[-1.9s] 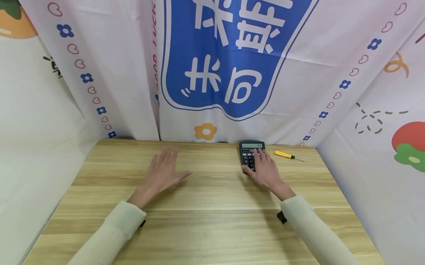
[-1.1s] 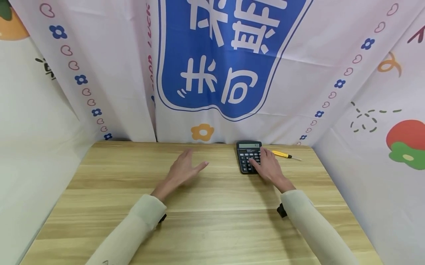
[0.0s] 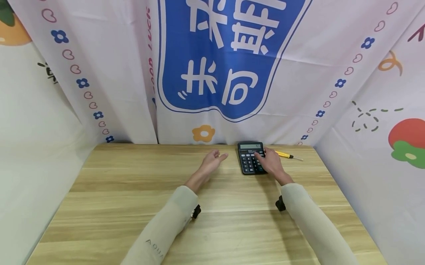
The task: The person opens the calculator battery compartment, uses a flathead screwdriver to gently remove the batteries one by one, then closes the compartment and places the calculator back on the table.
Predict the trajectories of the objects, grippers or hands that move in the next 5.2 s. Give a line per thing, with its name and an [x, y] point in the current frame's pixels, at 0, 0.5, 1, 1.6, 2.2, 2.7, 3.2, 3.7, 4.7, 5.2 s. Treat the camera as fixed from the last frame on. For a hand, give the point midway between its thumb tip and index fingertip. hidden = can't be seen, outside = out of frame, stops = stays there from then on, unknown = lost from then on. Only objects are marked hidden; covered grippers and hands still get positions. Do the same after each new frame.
black desktop calculator: [252, 158] [252, 158] [252, 157] [252, 158] [252, 158] [250, 159] [245, 158] [238, 160] [223, 165] [215, 169]
left hand: [217, 151] [226, 152] [233, 153] [238, 154] [237, 154] [234, 155] [229, 156] [221, 157] [205, 164] [197, 168]
right hand: [254, 150] [252, 153] [252, 151] [254, 152] [253, 154] [251, 155] [246, 154] [240, 155] [225, 160] [219, 164]

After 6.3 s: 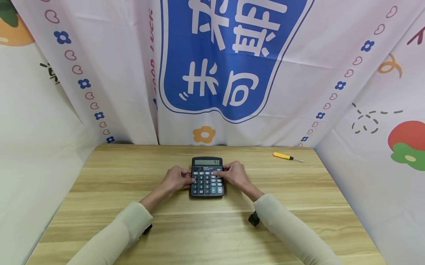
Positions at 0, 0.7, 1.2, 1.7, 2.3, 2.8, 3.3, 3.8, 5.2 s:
left hand: [188, 177] [187, 178] [188, 179] [187, 183] [190, 175] [201, 183] [207, 189] stops
right hand: [211, 171] [209, 174] [209, 175] [211, 172] [212, 164] [211, 160] stops

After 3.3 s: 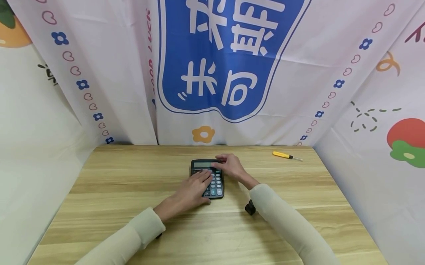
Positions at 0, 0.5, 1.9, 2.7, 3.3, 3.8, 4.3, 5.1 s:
black desktop calculator: [207, 178] [207, 178] [206, 176] [206, 169] [207, 164] [210, 157] [207, 155] [202, 157]
left hand: [206, 188] [209, 189] [208, 187] [205, 175] [204, 168] [201, 162] [200, 157] [195, 156]
right hand: [208, 160] [206, 161] [208, 162] [210, 160] [212, 154] [212, 149] [207, 153] [209, 151]

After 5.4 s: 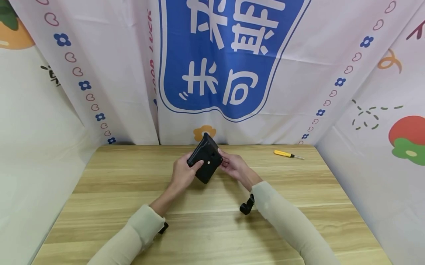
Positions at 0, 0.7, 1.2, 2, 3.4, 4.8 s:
black desktop calculator: [205, 158] [206, 167] [206, 173] [205, 179] [204, 182] [204, 183]
small black battery cover: hidden [209, 158] [208, 164] [206, 169] stops
left hand: [196, 158] [194, 164] [194, 174] [189, 182] [186, 184] [184, 180]
right hand: [213, 151] [212, 155] [210, 157] [207, 161] [206, 166] [205, 163]

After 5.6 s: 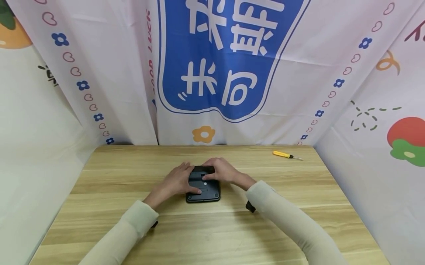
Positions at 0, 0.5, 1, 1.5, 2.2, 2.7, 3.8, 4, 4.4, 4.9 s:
small black battery cover: [202, 172] [202, 172] [201, 172] [200, 172] [200, 171] [200, 170] [203, 168] [204, 166] [205, 163] [208, 162]
right hand: [196, 172] [194, 173] [194, 173] [193, 175] [195, 176] [198, 175] [195, 169] [197, 167] [199, 163] [202, 160]

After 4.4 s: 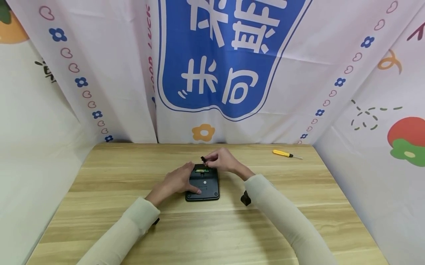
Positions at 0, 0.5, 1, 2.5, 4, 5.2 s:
small black battery cover: [205, 161] [208, 160] [212, 158] [237, 149] [256, 143] [260, 147]
right hand: [199, 162] [202, 158] [207, 156] [232, 147] [250, 140] [252, 148]

